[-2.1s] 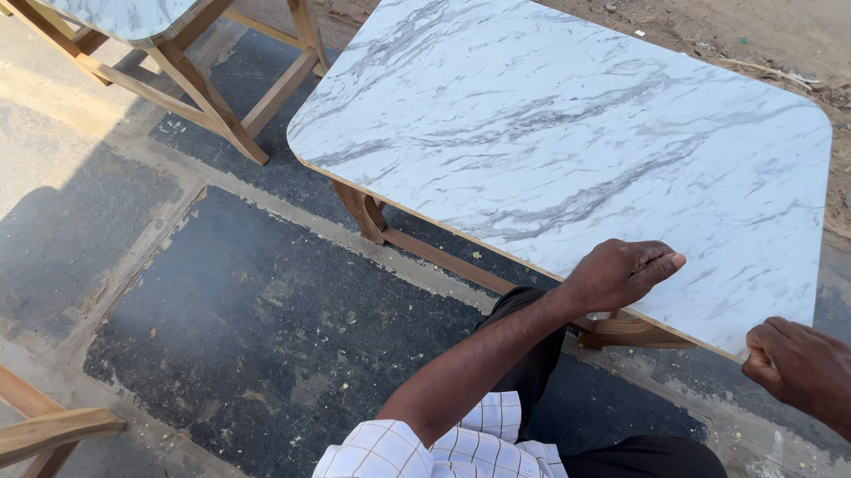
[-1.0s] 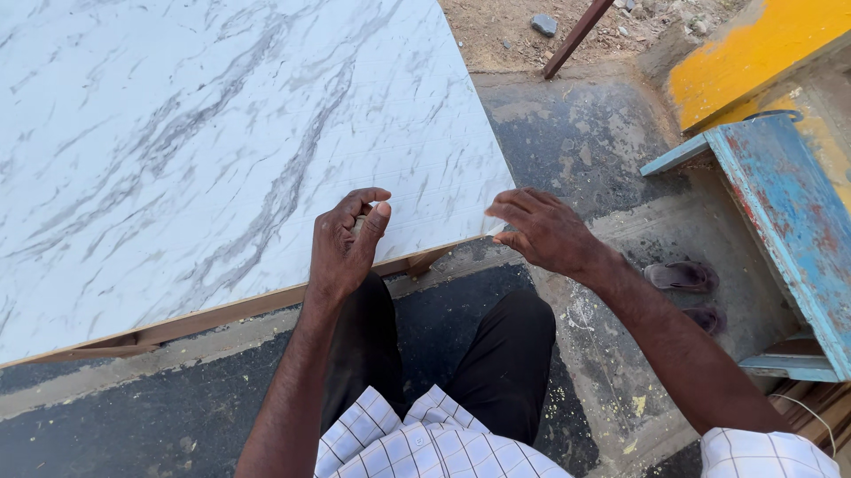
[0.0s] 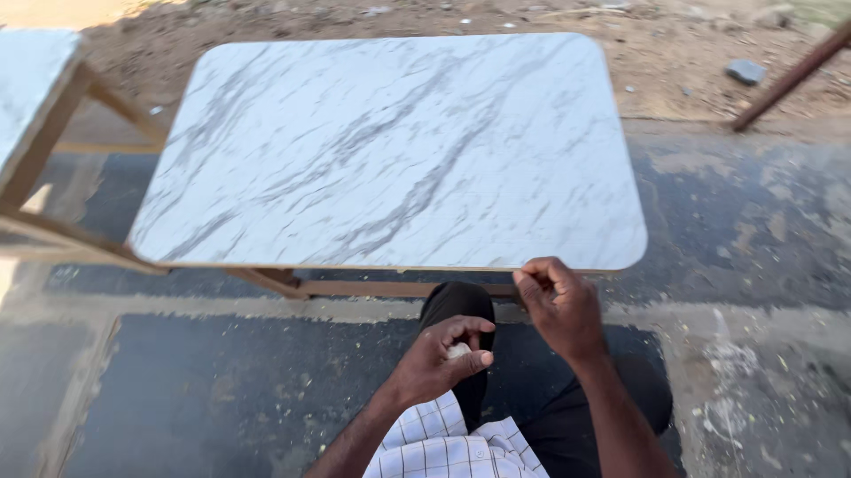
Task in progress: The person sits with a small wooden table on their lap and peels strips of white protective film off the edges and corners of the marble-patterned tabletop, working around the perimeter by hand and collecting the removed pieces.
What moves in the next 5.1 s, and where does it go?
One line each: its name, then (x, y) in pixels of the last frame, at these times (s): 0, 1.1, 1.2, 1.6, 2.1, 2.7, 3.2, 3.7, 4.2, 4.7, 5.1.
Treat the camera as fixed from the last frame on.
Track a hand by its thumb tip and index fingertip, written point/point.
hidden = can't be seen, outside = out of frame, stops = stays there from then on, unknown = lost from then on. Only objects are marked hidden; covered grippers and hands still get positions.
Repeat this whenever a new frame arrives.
crumpled wad of white film strips: (459, 351) hidden hidden hidden hidden hidden hidden outside hidden hidden hidden
left hand: (491, 355)/(489, 331) outside outside outside outside outside outside outside outside outside outside

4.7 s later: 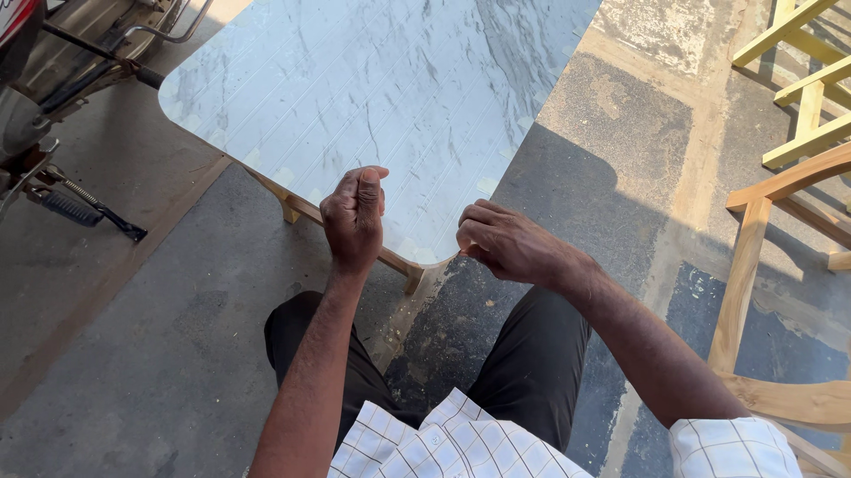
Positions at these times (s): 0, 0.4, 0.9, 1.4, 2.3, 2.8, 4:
left hand: (370, 175)/(385, 175) (364, 184)/(382, 168) (389, 292)/(394, 276) (360, 166)/(389, 183) (354, 182)/(387, 191) (339, 190)/(364, 214) (382, 282)/(390, 263)
right hand: (462, 255)/(462, 245) (456, 267)/(456, 261) (433, 314)/(424, 303) (423, 242)/(425, 238) (426, 245)/(428, 253) (402, 262)/(413, 260) (420, 301)/(412, 286)

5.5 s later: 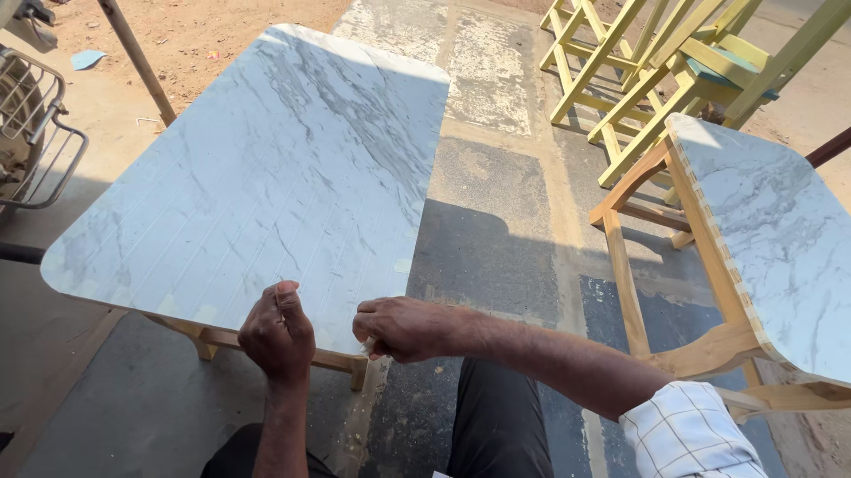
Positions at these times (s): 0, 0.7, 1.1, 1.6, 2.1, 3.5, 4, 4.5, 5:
wooden table with marble-patterned top: (293, 179) (293, 179) (293, 179) (275, 206) (317, 221) stops
crumpled wad of white film strips: hidden hidden hidden (254, 344) (346, 367) hidden (309, 308) stops
small strip of white film: (370, 345) (370, 340) (377, 343) (373, 358) (473, 354) hidden hidden (468, 323) hidden
left hand: (284, 282)/(296, 285) (287, 277)/(296, 285) (197, 320)/(223, 319) (228, 299)/(244, 297) (338, 330)/(347, 328) (300, 267)/(326, 294) (313, 274)/(329, 293) (317, 272)/(329, 294) (324, 280)/(328, 281)
right hand: (370, 352)/(372, 341) (376, 340)/(382, 332) (382, 341)/(387, 334) (377, 346)/(376, 345) (475, 354)/(475, 349) (421, 351)/(433, 344) (430, 348)/(438, 344) (436, 339)/(441, 334) (433, 389)/(428, 370)

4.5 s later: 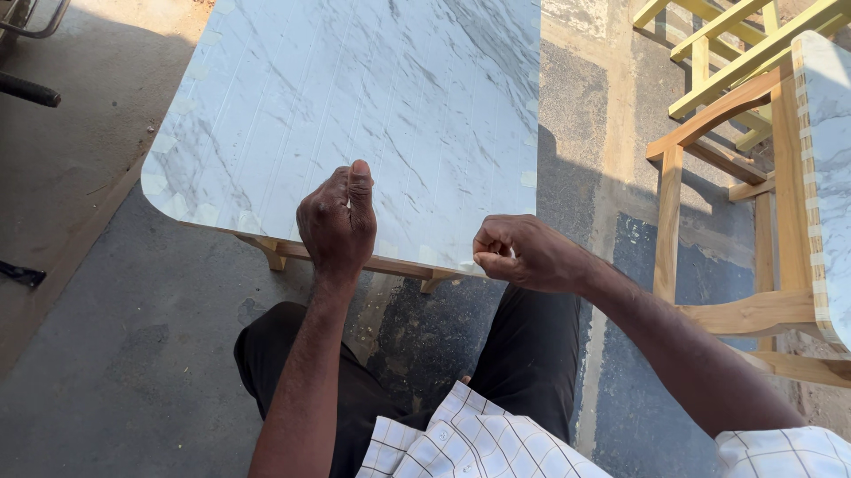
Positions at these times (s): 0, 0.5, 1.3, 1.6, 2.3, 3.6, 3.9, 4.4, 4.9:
crumpled wad of white film strips: (348, 204) (348, 204) (294, 286) (302, 268) (305, 263) (309, 258) (311, 257) (313, 259) (343, 314)
small strip of white film: (446, 253) (446, 253) (446, 253) (446, 253) (446, 253) (435, 251) (440, 253) (405, 326) hidden
left hand: (359, 167)/(366, 194) (366, 178)/(367, 179) (271, 232)/(304, 264) (285, 218)/(305, 250) (288, 217)/(312, 239) (290, 214)/(318, 232) (291, 217)/(317, 235) (290, 223)/(306, 220) (357, 282)/(363, 277)
right hand: (474, 263)/(480, 258) (459, 310)/(457, 291) (435, 256)/(426, 242) (437, 246)/(436, 252) (434, 250)/(430, 240) (433, 255)/(430, 241) (436, 273)/(442, 239) (407, 338)/(411, 325) (429, 301)/(417, 298)

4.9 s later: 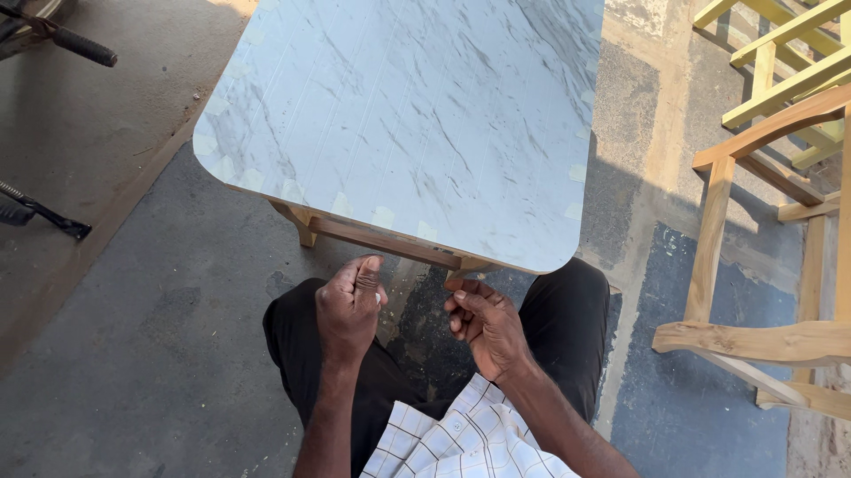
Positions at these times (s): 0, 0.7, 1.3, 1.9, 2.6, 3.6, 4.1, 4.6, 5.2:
left hand: (390, 264)/(396, 260) (398, 140)/(389, 146) (401, 140)/(391, 144) (399, 140)/(390, 145) (390, 149)/(378, 150) (404, 194)/(401, 200) (404, 176)/(401, 181) (396, 166)/(388, 172) (396, 165)/(390, 168)
right hand: (458, 291)/(446, 287) (460, 264)/(441, 236) (450, 254)/(443, 230) (443, 255)/(431, 240) (444, 276)/(435, 255) (452, 287)/(446, 269) (461, 280)/(466, 265) (441, 258)/(446, 242) (459, 260)/(460, 248)

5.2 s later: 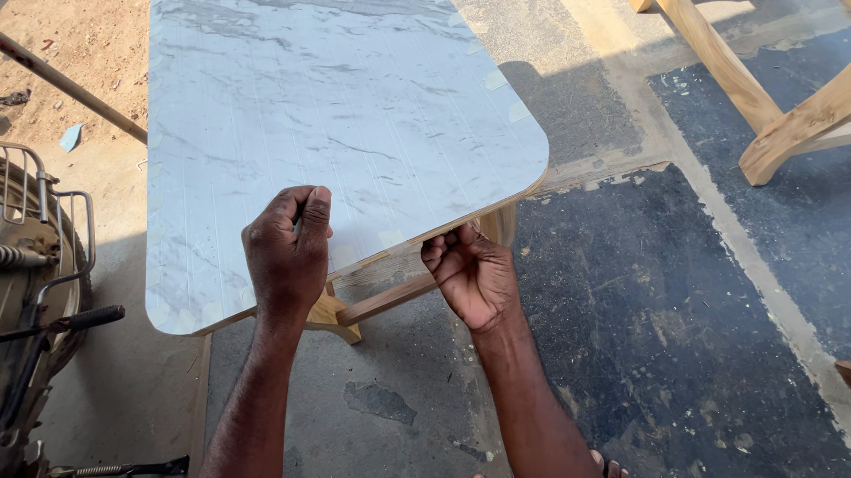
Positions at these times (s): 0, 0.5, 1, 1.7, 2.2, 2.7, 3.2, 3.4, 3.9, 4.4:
left hand: (323, 191)/(327, 200) (328, 190)/(332, 196) (323, 194)/(323, 202) (319, 197)/(316, 206) (325, 193)/(325, 200) (326, 192)/(331, 198) (325, 191)/(330, 196) (327, 192)/(330, 198) (327, 194)/(330, 200) (381, 252)/(383, 222)
right hand: (462, 230)/(455, 219) (465, 231)/(464, 207) (455, 232)/(456, 212) (454, 235)/(455, 208) (457, 236)/(457, 211) (464, 232)/(461, 212) (457, 231)/(461, 211) (472, 222)/(468, 215) (459, 228)/(462, 210) (432, 294)/(429, 278)

